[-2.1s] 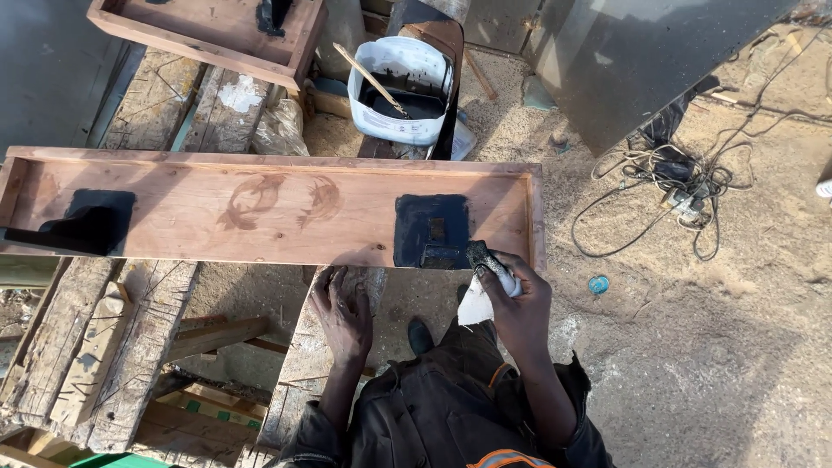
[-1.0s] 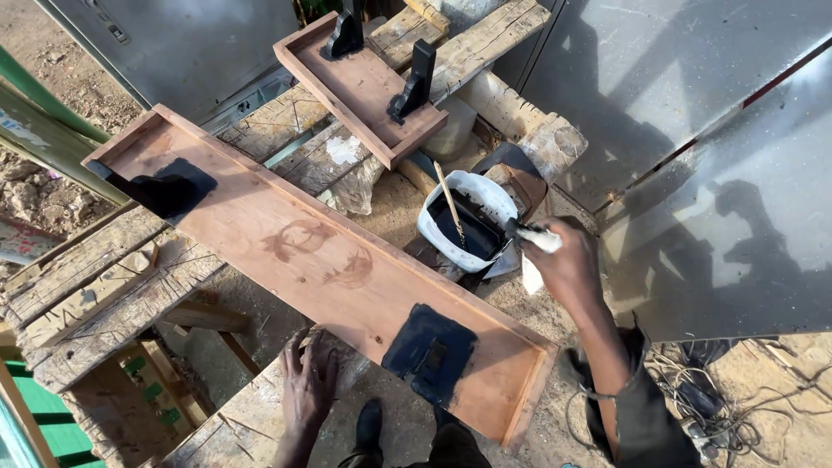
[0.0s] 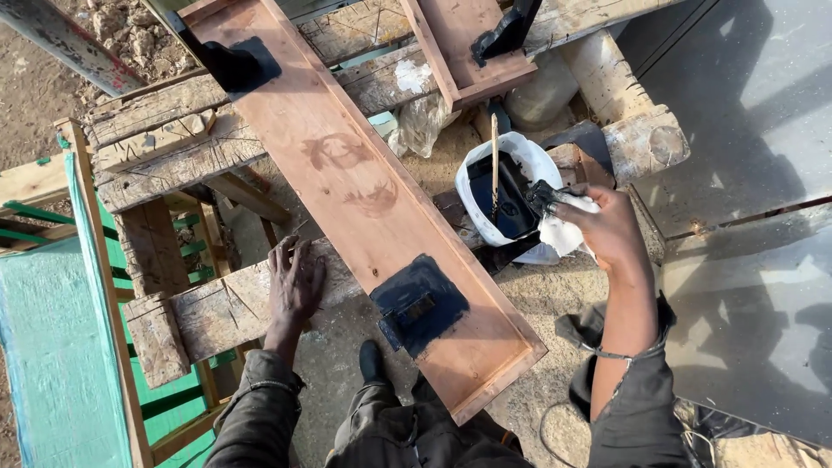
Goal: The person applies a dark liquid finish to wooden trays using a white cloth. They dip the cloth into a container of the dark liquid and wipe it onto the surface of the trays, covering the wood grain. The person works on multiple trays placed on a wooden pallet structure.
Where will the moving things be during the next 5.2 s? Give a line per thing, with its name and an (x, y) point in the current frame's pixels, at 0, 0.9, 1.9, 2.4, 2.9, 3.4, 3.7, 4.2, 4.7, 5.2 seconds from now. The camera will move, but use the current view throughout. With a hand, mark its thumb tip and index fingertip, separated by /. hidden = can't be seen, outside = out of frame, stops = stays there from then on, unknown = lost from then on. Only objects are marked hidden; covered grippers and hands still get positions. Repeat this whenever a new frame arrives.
white cloth stained black: (556, 218) (557, 236) (572, 249) (446, 333) (441, 333) (428, 346) (431, 351) (435, 360) (434, 335) (434, 335)
right hand: (560, 207)/(573, 195) (560, 225)/(573, 212) (575, 244)/(586, 228) (438, 328)/(430, 311) (435, 327)/(418, 311) (426, 334)/(407, 321) (429, 339)/(417, 331) (428, 349)/(414, 335) (437, 326)/(412, 321) (435, 329)/(416, 321)

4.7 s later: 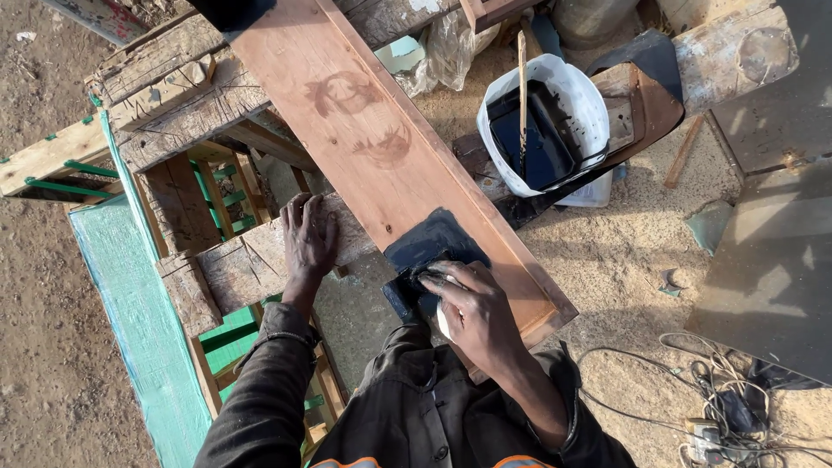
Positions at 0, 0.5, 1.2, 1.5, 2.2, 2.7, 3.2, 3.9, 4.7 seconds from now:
white cloth stained black: (441, 300) (442, 300) (441, 333) (463, 318) (473, 297) (467, 286) (445, 295) (452, 301) (469, 297)
right hand: (444, 291)/(416, 286) (443, 292)/(422, 284) (439, 311)/(426, 296) (462, 309)/(448, 291) (475, 286)/(462, 271) (468, 274)/(454, 257) (441, 283)/(425, 273) (444, 285)/(430, 272) (460, 290)/(464, 272)

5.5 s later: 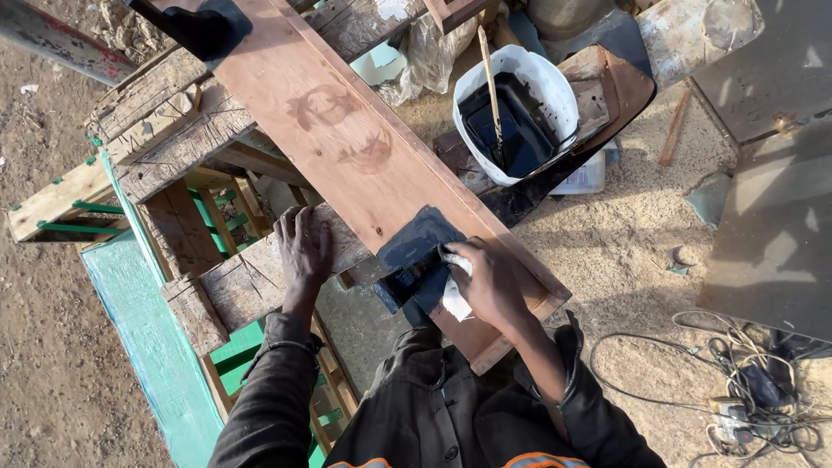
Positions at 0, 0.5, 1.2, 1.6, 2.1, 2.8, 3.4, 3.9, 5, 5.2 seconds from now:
white cloth stained black: (455, 277) (457, 251) (409, 241) (403, 251) (397, 253) (395, 251) (366, 259) (377, 254) (369, 254) (393, 233)
left hand: (327, 224)/(314, 209) (325, 223)/(308, 209) (314, 217)/(300, 205) (312, 219)/(302, 205) (312, 218)/(306, 207) (312, 218)/(306, 207) (311, 217)/(306, 207) (306, 216)/(300, 208) stops
right hand: (450, 271)/(446, 252) (446, 237)/(425, 232) (407, 231)/(403, 242) (411, 246)/(391, 234) (409, 251)/(378, 238) (404, 250)/(380, 241) (365, 253)/(366, 267) (374, 250)/(377, 256) (362, 253)/(365, 276) (384, 234)/(387, 242)

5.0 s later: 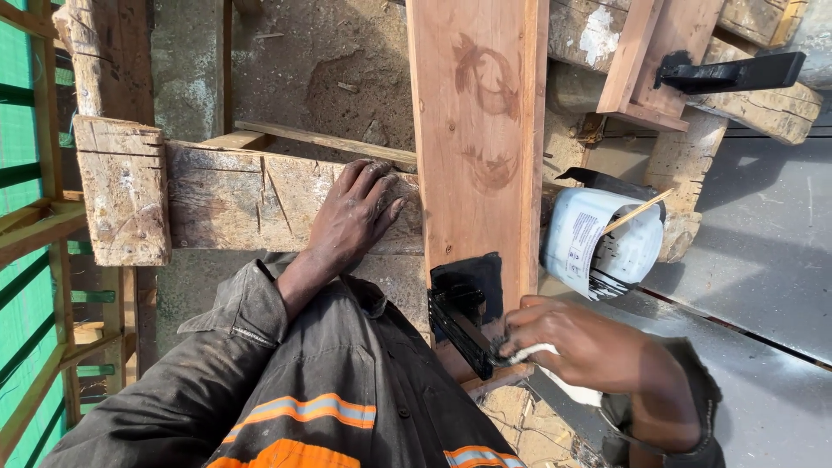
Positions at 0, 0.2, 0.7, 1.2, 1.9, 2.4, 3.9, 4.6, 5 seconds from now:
white cloth stained black: (536, 356) (517, 312) (452, 297) (521, 311) (469, 295) (481, 299) (439, 437) (411, 367) outside
left hand: (401, 200)/(395, 178) (403, 198)/(396, 180) (403, 197)/(398, 181) (403, 197)/(397, 180) (404, 197)/(398, 179) (403, 200)/(399, 181) (350, 343)/(353, 323) (375, 332)/(387, 311) (356, 267)/(368, 245)
right hand: (527, 349)/(508, 364) (510, 309)/(492, 305) (461, 292)/(445, 296) (515, 308)/(500, 312) (479, 295)/(468, 296) (497, 295)/(482, 301) (447, 432)/(454, 402) (427, 363)/(441, 344) outside/(493, 436)

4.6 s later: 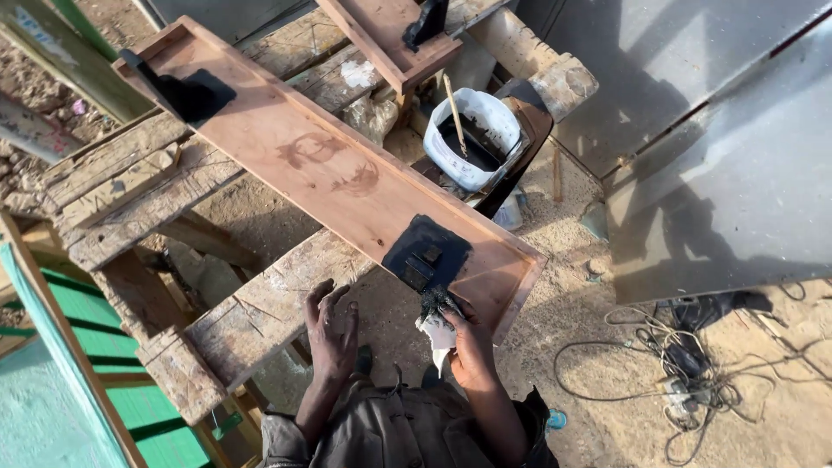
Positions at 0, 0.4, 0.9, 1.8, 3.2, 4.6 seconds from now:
white cloth stained black: (438, 324) (473, 347) (392, 330) (385, 333) (463, 249) (463, 241)
left hand: (351, 306)/(347, 289) (304, 280)/(302, 264) (305, 286)/(299, 270) (304, 288)/(305, 274) (305, 268)/(296, 257) (311, 267)/(302, 260)
right hand: (442, 310)/(446, 291) (488, 331)/(495, 296) (398, 320)/(406, 308) (391, 324)/(403, 311) (465, 252)/(448, 231) (477, 260)/(463, 255)

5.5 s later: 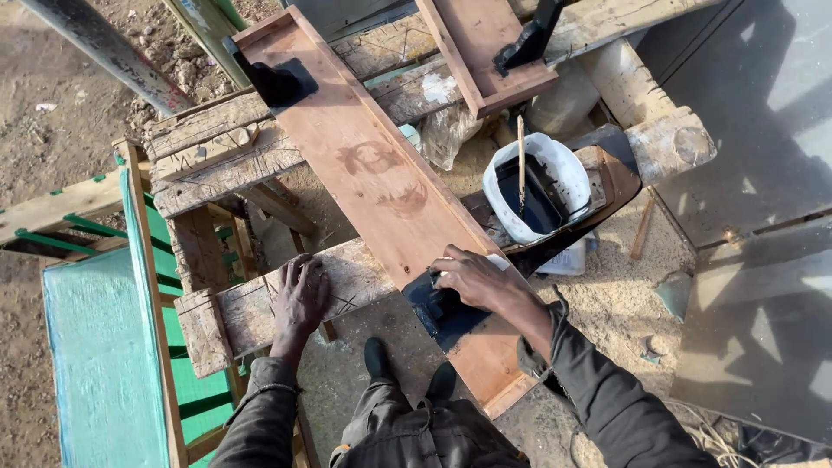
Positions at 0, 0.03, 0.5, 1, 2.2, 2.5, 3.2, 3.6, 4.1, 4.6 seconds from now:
white cloth stained black: (484, 265) (489, 264) (472, 274) (542, 205) (569, 206) (594, 225) (600, 233) (552, 242) (518, 250) (399, 194)
left hand: (326, 277)/(321, 264) (326, 277)/(321, 264) (326, 278)/(319, 265) (327, 278)/(320, 265) (400, 218)/(412, 210) (474, 237)/(488, 205) (494, 225)/(504, 211) (519, 222)/(512, 233) (499, 230)/(468, 213) (344, 158)/(335, 146)
right hand: (454, 279)/(447, 290) (458, 279)/(453, 289) (483, 281)/(478, 290) (545, 196)/(546, 191) (567, 203)/(569, 180) (583, 241)/(567, 236) (614, 230)/(624, 220) (578, 248)/(594, 238) (540, 256)/(537, 222) (400, 182)/(427, 155)

